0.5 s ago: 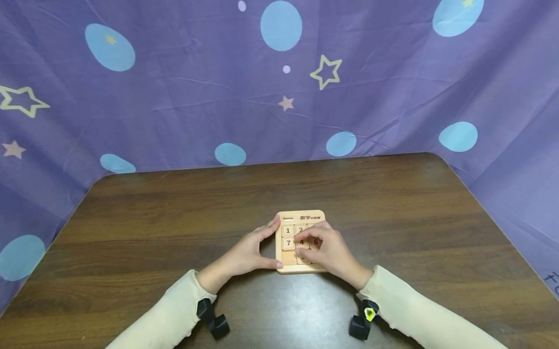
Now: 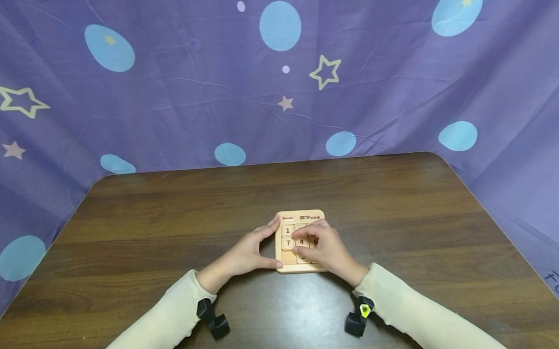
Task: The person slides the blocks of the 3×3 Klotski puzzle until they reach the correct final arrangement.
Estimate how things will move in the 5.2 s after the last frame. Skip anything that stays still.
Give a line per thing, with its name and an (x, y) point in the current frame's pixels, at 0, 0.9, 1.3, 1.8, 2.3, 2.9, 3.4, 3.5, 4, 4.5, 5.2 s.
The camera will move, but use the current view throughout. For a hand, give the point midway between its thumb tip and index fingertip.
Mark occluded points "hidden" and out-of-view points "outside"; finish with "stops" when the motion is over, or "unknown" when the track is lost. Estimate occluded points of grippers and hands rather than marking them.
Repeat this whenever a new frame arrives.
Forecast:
wooden tile number 7: (288, 243) (288, 243) (288, 244) (288, 250) (289, 255) stops
right hand: (287, 244) (287, 245) (287, 245) (287, 249) (288, 253) (288, 253) (299, 243) stops

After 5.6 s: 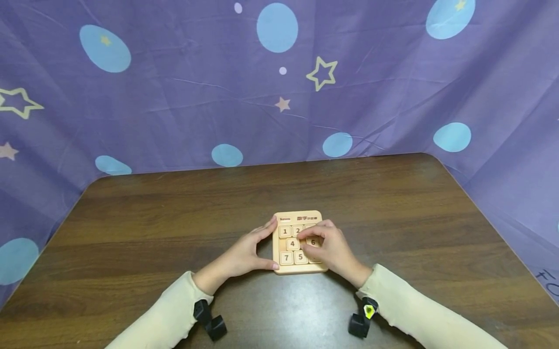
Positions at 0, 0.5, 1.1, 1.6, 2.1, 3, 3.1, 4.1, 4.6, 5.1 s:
wooden tile number 5: (300, 257) (300, 257) (300, 257) (300, 257) (300, 257) (299, 251) (299, 249) (299, 244) stops
right hand: (294, 243) (289, 243) (286, 244) (294, 255) (297, 257) (296, 250) (296, 249) (296, 244) (296, 244) (306, 248)

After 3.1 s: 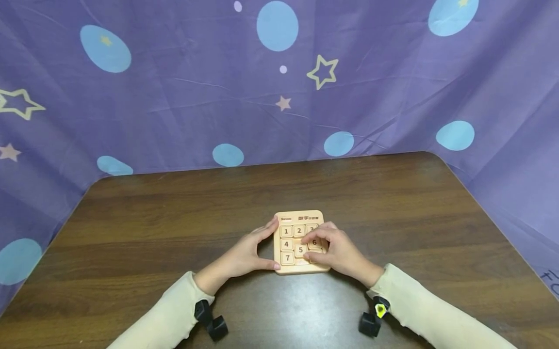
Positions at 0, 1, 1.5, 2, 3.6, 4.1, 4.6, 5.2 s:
wooden tile number 8: (315, 256) (315, 256) (315, 256) (315, 256) (314, 256) (309, 257) (306, 258) (302, 257)
right hand: (297, 250) (297, 244) (297, 244) (307, 248) (316, 256) (312, 256) (308, 257) (304, 258)

